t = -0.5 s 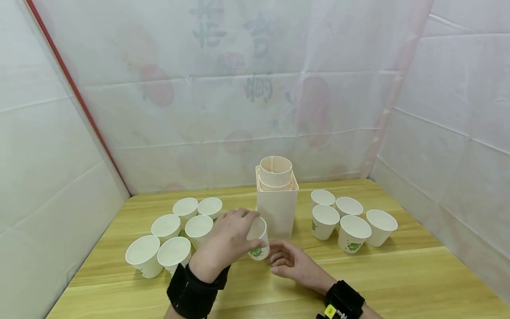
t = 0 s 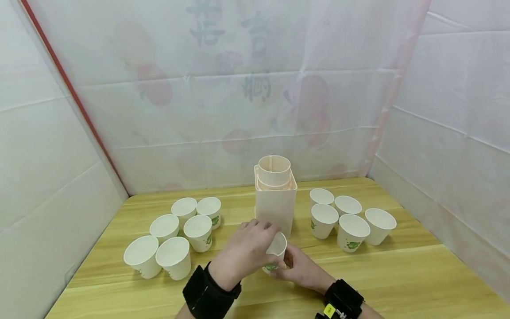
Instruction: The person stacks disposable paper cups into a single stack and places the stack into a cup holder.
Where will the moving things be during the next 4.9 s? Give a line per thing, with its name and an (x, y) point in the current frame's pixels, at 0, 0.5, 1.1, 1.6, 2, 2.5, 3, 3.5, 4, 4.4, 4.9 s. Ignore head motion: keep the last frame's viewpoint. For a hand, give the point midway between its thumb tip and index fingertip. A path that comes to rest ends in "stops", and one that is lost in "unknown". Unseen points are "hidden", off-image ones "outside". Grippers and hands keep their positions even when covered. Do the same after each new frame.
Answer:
white paper cup with green print: (199, 233) (199, 233) (199, 233) (199, 233) (199, 233) (201, 234) (200, 234) (202, 235) (208, 238) (232, 233) (263, 228)
left hand: (284, 251) (288, 259) (281, 247) (239, 219) (219, 216) (213, 229) (212, 228) (211, 227) (217, 226) (240, 220) (264, 218)

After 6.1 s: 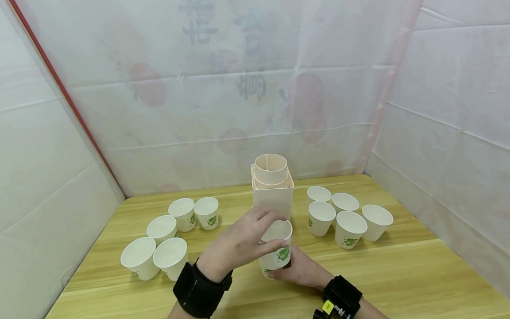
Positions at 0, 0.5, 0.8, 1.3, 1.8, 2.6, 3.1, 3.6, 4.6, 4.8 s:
white paper cup with green print: (172, 259) (172, 259) (172, 259) (172, 259) (172, 259) (172, 259) (172, 259) (172, 259) (196, 256) (212, 249)
left hand: (289, 237) (292, 236) (288, 237) (286, 252) (284, 256) (283, 255) (247, 235) (191, 251) (192, 251) (205, 242)

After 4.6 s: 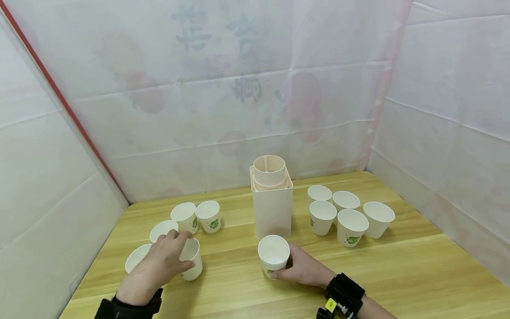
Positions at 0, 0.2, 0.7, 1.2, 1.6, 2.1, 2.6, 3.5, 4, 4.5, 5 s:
white paper cup with green print: (274, 253) (274, 253) (273, 253) (274, 253) (276, 260) (278, 264) hidden hidden hidden (273, 263) (273, 263)
white paper cup with green print: (190, 260) (203, 252) (231, 230) (260, 223) (273, 234) (279, 246) (281, 250) (278, 251) stops
left hand: (193, 254) (206, 245) (234, 225) (260, 217) (277, 229) (287, 244) (289, 250) (277, 249) (221, 227) (169, 227) (141, 259)

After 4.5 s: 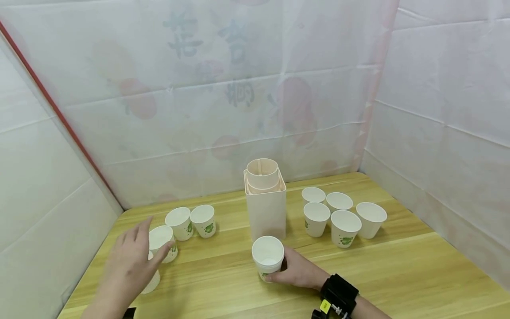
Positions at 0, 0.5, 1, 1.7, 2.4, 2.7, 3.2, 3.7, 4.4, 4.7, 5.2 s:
white paper cup with green print: (150, 278) (150, 278) (144, 273) (148, 274) (178, 256) (212, 246) (247, 233) (267, 238) (273, 251) stops
left hand: (162, 232) (135, 264) (134, 274) (143, 267) (179, 253) (209, 242) (247, 230) (270, 236) (274, 250) (273, 252) (264, 247)

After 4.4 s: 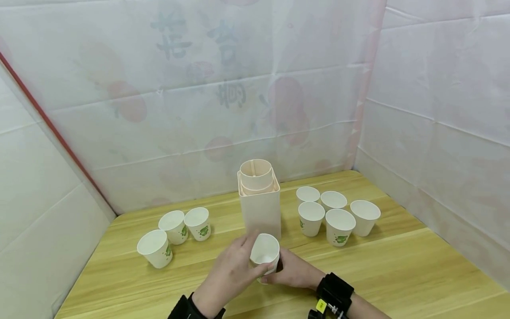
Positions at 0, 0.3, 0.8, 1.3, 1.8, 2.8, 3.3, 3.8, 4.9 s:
white paper cup with green print: (265, 253) (265, 254) (263, 253) (262, 252) (263, 251) (263, 251) (263, 252) (263, 252) (268, 264)
white paper cup with green print: (155, 248) (155, 248) (155, 248) (155, 248) (155, 248) (159, 255) (177, 246) (211, 239) (259, 250)
left hand: (269, 251) (268, 253) (259, 248) (211, 225) (158, 229) (157, 246) (178, 236) (212, 231) (262, 246)

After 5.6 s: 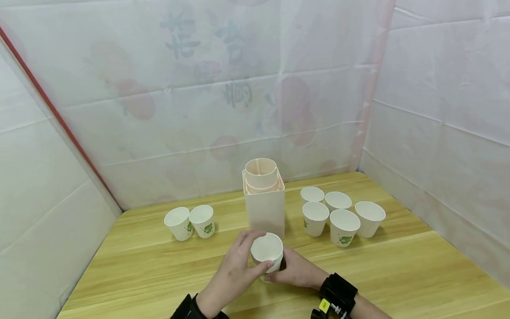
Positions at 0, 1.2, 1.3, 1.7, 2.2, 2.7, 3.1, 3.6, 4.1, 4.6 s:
white paper cup with green print: (178, 223) (178, 223) (178, 223) (178, 223) (178, 223) (178, 223) (179, 223) (175, 223) (160, 210) (189, 203)
left hand: (272, 251) (185, 207) (176, 206) (159, 209) (163, 214) (169, 215) (174, 215) (170, 216) (155, 207) (183, 201)

